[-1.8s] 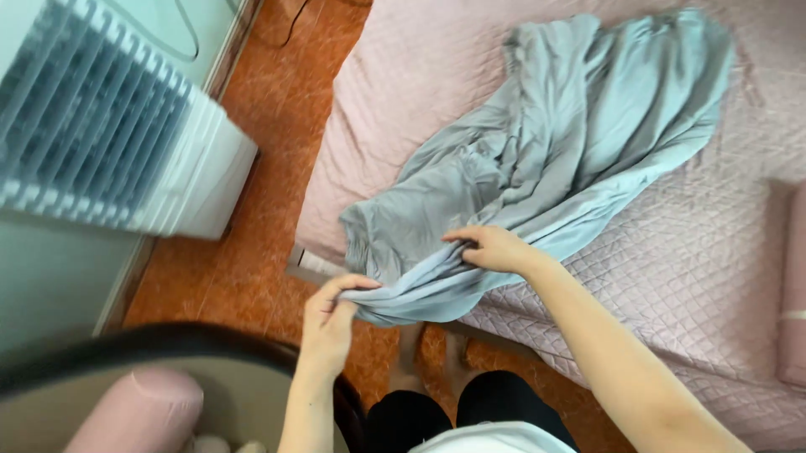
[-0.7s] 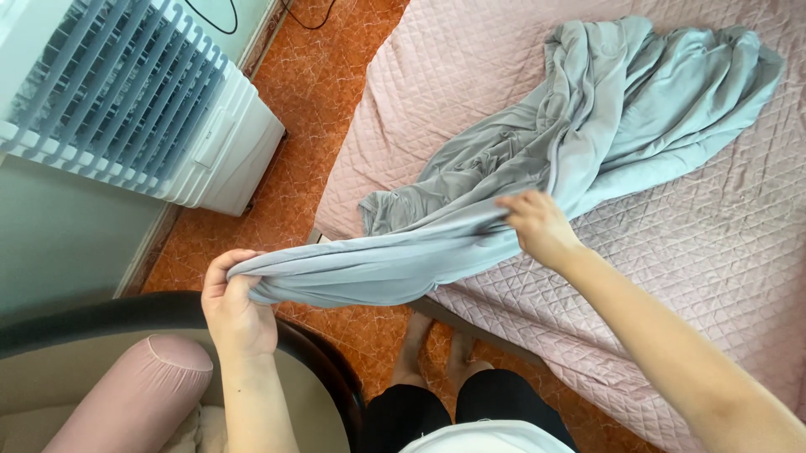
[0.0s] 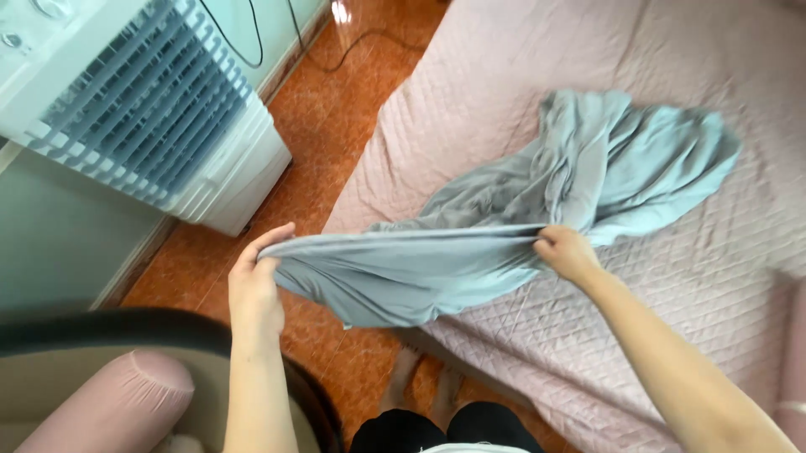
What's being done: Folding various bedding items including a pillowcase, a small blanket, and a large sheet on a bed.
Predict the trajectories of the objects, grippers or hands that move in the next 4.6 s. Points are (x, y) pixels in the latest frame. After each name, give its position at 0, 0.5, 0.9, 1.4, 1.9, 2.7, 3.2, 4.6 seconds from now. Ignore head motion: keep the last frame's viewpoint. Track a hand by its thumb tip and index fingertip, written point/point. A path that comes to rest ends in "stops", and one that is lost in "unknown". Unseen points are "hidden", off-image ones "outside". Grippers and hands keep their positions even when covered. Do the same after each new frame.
gray-blue blanket: (542, 208) (463, 206) (544, 225) (550, 244) (474, 223) (636, 159) (556, 272) (562, 196)
left hand: (278, 257)/(285, 229) (200, 59)/(227, 51) (522, 261)/(538, 217) (434, 225)/(440, 210) (269, 99)/(271, 86) outside (424, 188)/(424, 184) (523, 231)/(519, 228)
right hand: (539, 244)/(544, 244) (559, 159)/(564, 160) (526, 249)/(530, 247) (537, 273)/(556, 262) (594, 257)/(605, 240) outside (672, 324)/(676, 335) (467, 308)/(458, 288)

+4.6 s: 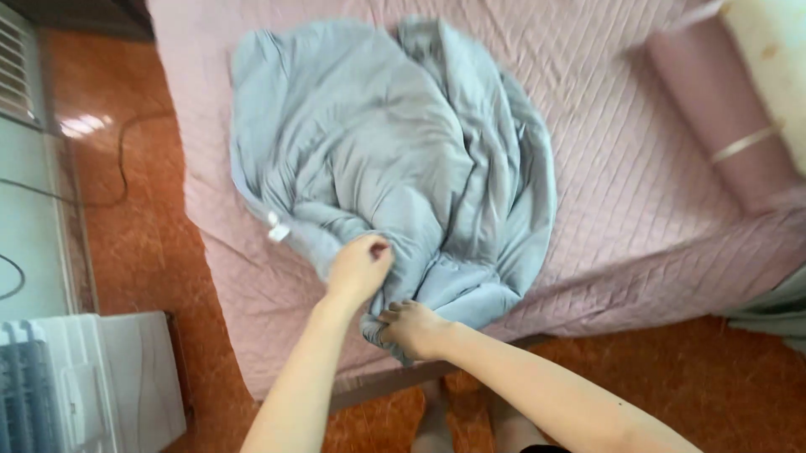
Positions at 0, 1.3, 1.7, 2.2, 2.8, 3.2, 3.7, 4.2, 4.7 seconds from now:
gray-blue blanket: (397, 176) (430, 196) (440, 196) (425, 203) (465, 184) (450, 215) (450, 219) (447, 219) (454, 226)
left hand: (390, 251)/(386, 246) (454, 274)/(459, 272) (482, 260)/(478, 253) (460, 283)/(458, 285) (492, 288)/(479, 280) (493, 353)/(475, 348) (450, 331)/(433, 312) (427, 276)/(427, 277) (435, 250)/(432, 246)
right hand: (412, 352)/(389, 342) (551, 289)/(556, 276) (486, 324)/(482, 294) (510, 262)/(493, 266) (566, 253)/(573, 234) (524, 303)/(533, 278) (535, 281)/(540, 267) (546, 281)/(542, 273) (519, 292)/(514, 282)

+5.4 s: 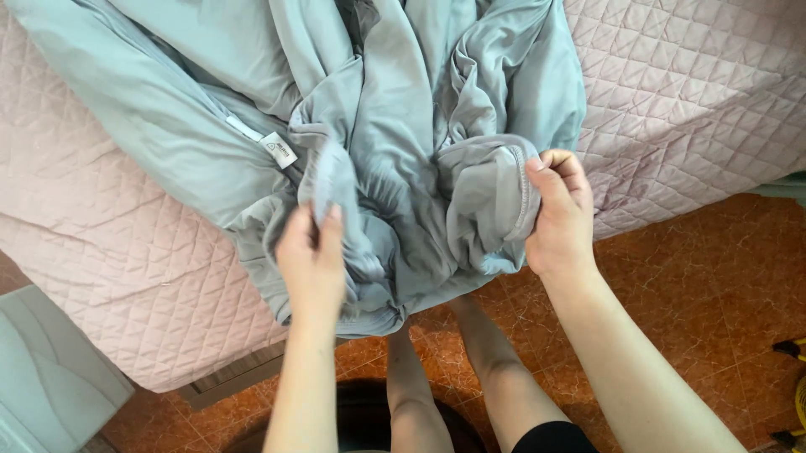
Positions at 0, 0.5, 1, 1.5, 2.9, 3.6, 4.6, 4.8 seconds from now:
gray-blue blanket: (353, 132) (346, 145) (341, 155) (347, 163) (177, 135) hidden outside outside
left hand: (334, 209)/(331, 198) (385, 297)/(385, 277) (370, 296)/(377, 276) (364, 284)/(369, 272) (436, 373)/(363, 330) unknown
right hand: (533, 169)/(541, 170) (414, 321)/(411, 263) (454, 271)/(455, 246) (410, 314)/(407, 282) (430, 232)/(408, 208) unknown

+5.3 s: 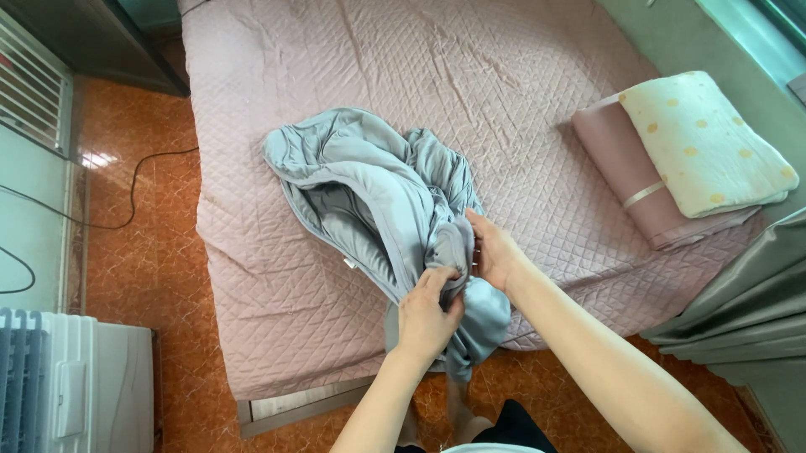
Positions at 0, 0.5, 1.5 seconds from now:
gray-blue blanket: (390, 220) (398, 227) (486, 241)
left hand: (458, 296)/(454, 274) (460, 261)/(447, 241) (565, 271)/(555, 250)
right hand: (470, 213)/(457, 228) (460, 205)/(452, 204) (761, 101)/(752, 97)

